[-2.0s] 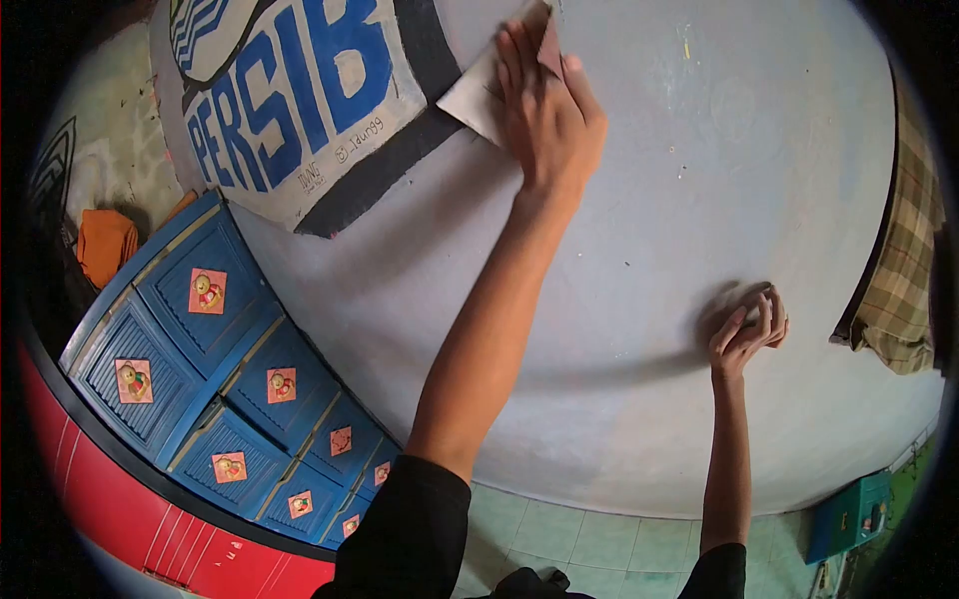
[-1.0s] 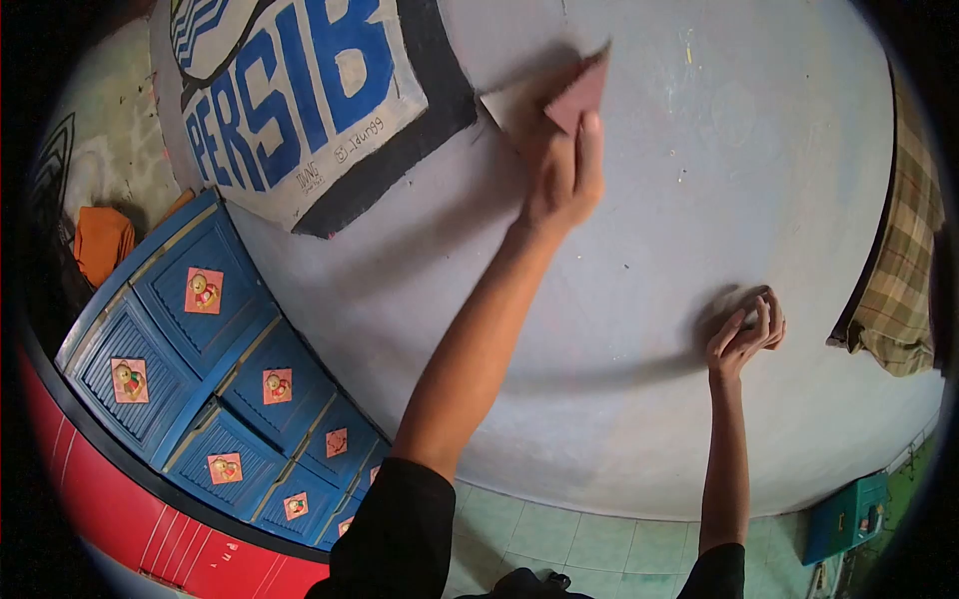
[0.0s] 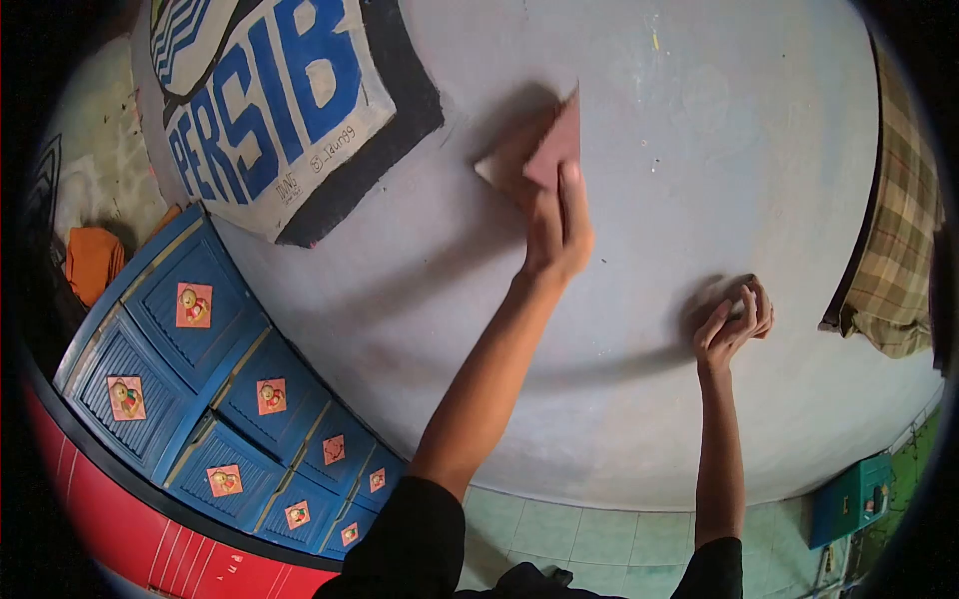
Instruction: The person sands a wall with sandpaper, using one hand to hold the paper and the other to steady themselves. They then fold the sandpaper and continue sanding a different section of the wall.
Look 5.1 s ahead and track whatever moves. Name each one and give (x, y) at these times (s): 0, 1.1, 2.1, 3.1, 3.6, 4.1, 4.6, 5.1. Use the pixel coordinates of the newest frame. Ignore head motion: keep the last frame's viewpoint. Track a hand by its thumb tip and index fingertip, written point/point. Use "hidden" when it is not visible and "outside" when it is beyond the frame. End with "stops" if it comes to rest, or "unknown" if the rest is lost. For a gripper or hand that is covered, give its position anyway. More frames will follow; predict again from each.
sheet of reddish-brown sandpaper: (536, 153) (583, 225) (613, 310) (510, 263) (451, 246) (439, 237) (413, 214) (414, 201)
left hand: (564, 154)/(566, 151) (613, 231)/(608, 228) (636, 331)/(645, 287) (526, 292)/(521, 252) (458, 278)/(468, 242) (445, 255)/(459, 242) (421, 230)/(430, 205) (421, 221)/(431, 200)
right hand: (730, 300)/(748, 283) (730, 301)/(747, 282) (730, 301)/(746, 281) (695, 304)/(735, 285) (580, 388)/(618, 367) stops

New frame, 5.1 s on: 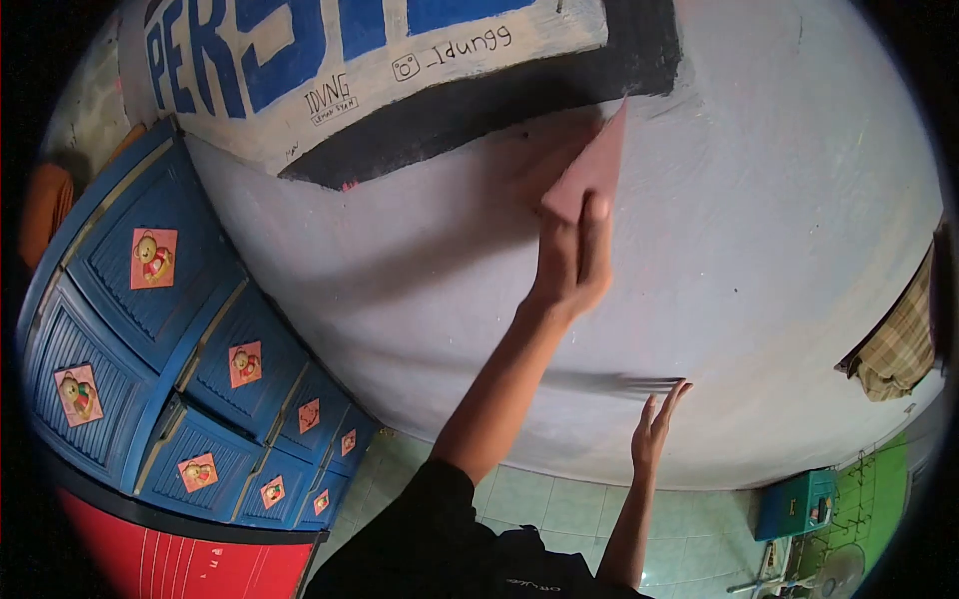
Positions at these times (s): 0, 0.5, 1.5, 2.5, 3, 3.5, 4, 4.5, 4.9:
sheet of reddish-brown sandpaper: (577, 169) (573, 179) (539, 227) (463, 230) (441, 241) (416, 208) (414, 197) (420, 198) (416, 226)
left hand: (596, 205)/(594, 173) (594, 214)/(587, 185) (565, 251)/(557, 206) (485, 260)/(468, 233) (498, 254)/(469, 212) (459, 213)/(451, 173) (454, 207)/(443, 166) (460, 211)/(452, 168) (455, 238)/(445, 198)

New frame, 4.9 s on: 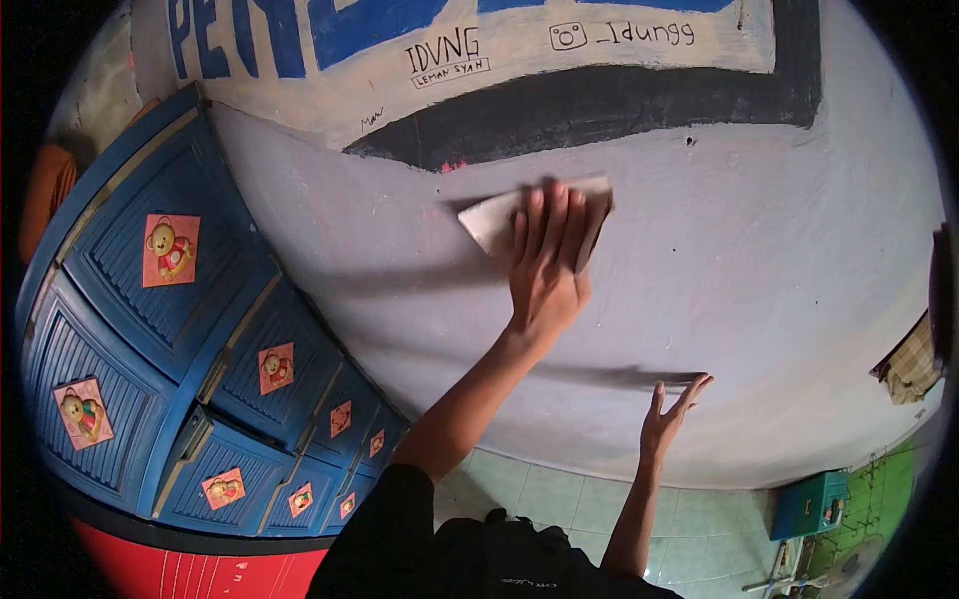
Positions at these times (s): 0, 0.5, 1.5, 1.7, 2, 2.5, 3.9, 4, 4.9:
sheet of reddish-brown sandpaper: (536, 222) (539, 212) (519, 231) (513, 203) (490, 267) (481, 267) (535, 312) (554, 316) (614, 394)
left hand: (580, 239)/(575, 193) (586, 229)/(577, 182) (563, 244)/(555, 202) (562, 217)/(554, 171) (529, 279)/(518, 242) (516, 280)/(506, 247) (575, 332)/(552, 297) (592, 339)/(575, 306) (623, 413)/(629, 391)

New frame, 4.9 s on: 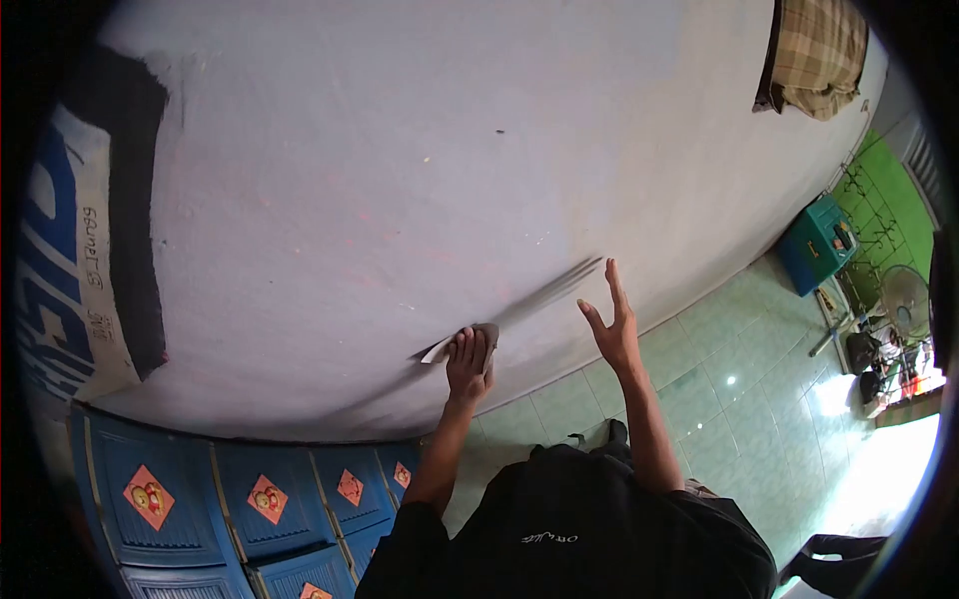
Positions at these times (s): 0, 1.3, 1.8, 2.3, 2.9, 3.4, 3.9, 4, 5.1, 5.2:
sheet of reddish-brown sandpaper: (463, 344) (553, 269) (560, 272) (558, 280) (586, 233) (605, 253) (619, 264) (626, 245) (648, 215) (650, 213)
left hand: (487, 353)/(477, 329) (583, 281)/(571, 254) (591, 281)/(572, 254) (591, 287)/(571, 263) (623, 233)/(596, 212) (637, 257)/(616, 240) (638, 271)/(629, 250) (649, 250)/(636, 228) (675, 220)/(659, 200) (680, 217)/(664, 199)
right hand: (583, 301)/(616, 257) (671, 268)/(682, 236) (679, 274)/(687, 244) (685, 275)/(692, 248) (713, 211)/(722, 182) (706, 215)/(721, 180) (714, 220)/(723, 186) stops

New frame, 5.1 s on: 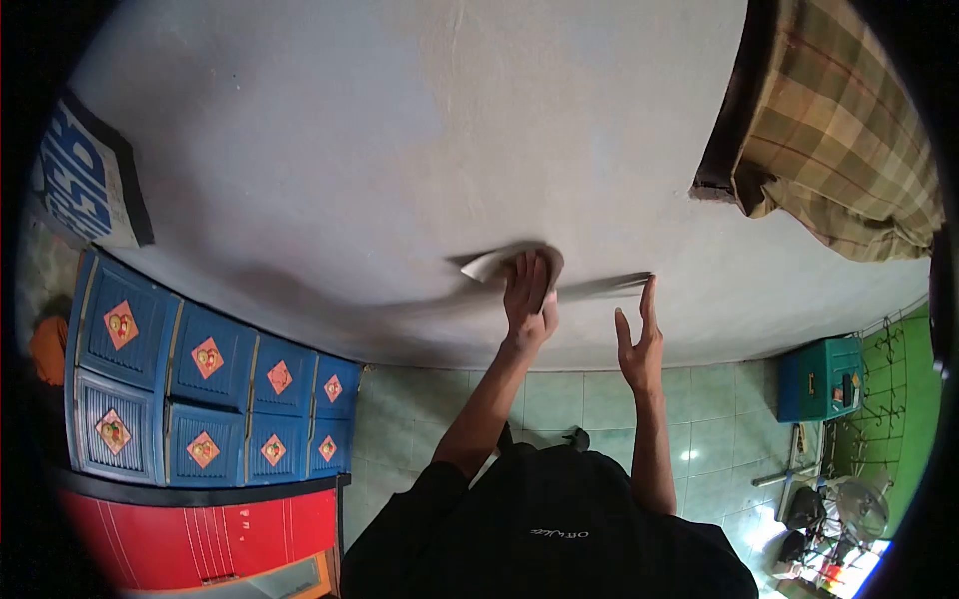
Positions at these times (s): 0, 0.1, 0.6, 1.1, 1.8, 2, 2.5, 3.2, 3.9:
sheet of reddish-brown sandpaper: (517, 268) (516, 266) (500, 242) (488, 250) (498, 256) (541, 313) (538, 301) (545, 308) (482, 264)
left hand: (552, 285)/(540, 257) (558, 284)/(543, 258) (553, 264)/(537, 232) (542, 264)/(519, 231) (550, 271)/(532, 240) (564, 325)/(554, 303) (565, 309)/(554, 289) (573, 318)/(562, 297) (532, 272)/(506, 244)

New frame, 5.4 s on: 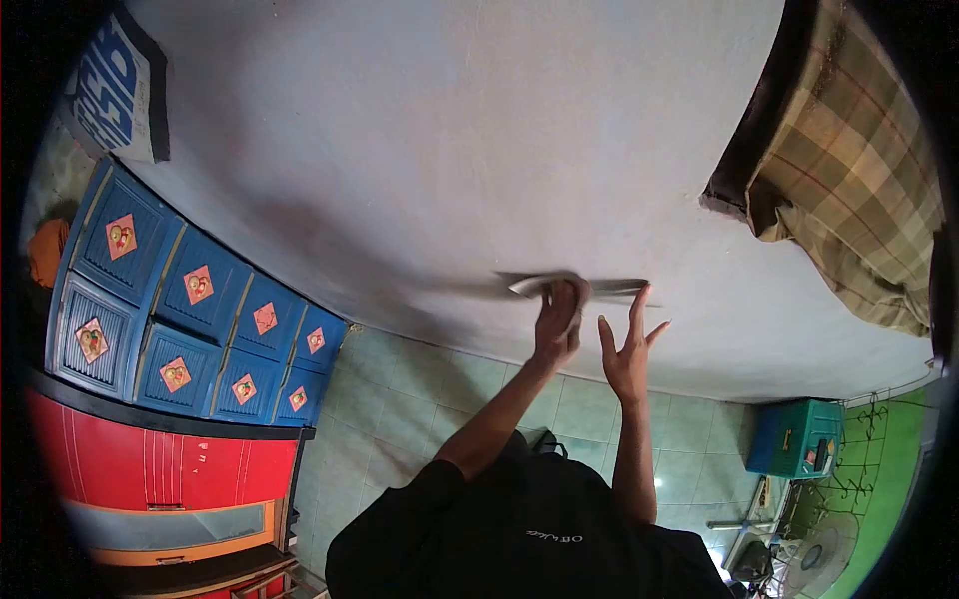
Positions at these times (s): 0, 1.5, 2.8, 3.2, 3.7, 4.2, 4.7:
sheet of reddish-brown sandpaper: (551, 289) (493, 297) (482, 300) (487, 308) (515, 311) (525, 311) (525, 314)
left hand: (573, 309)/(568, 281) (475, 288)/(485, 282) (457, 287)/(479, 283) (465, 294)/(484, 291) (493, 303)/(515, 300) stops

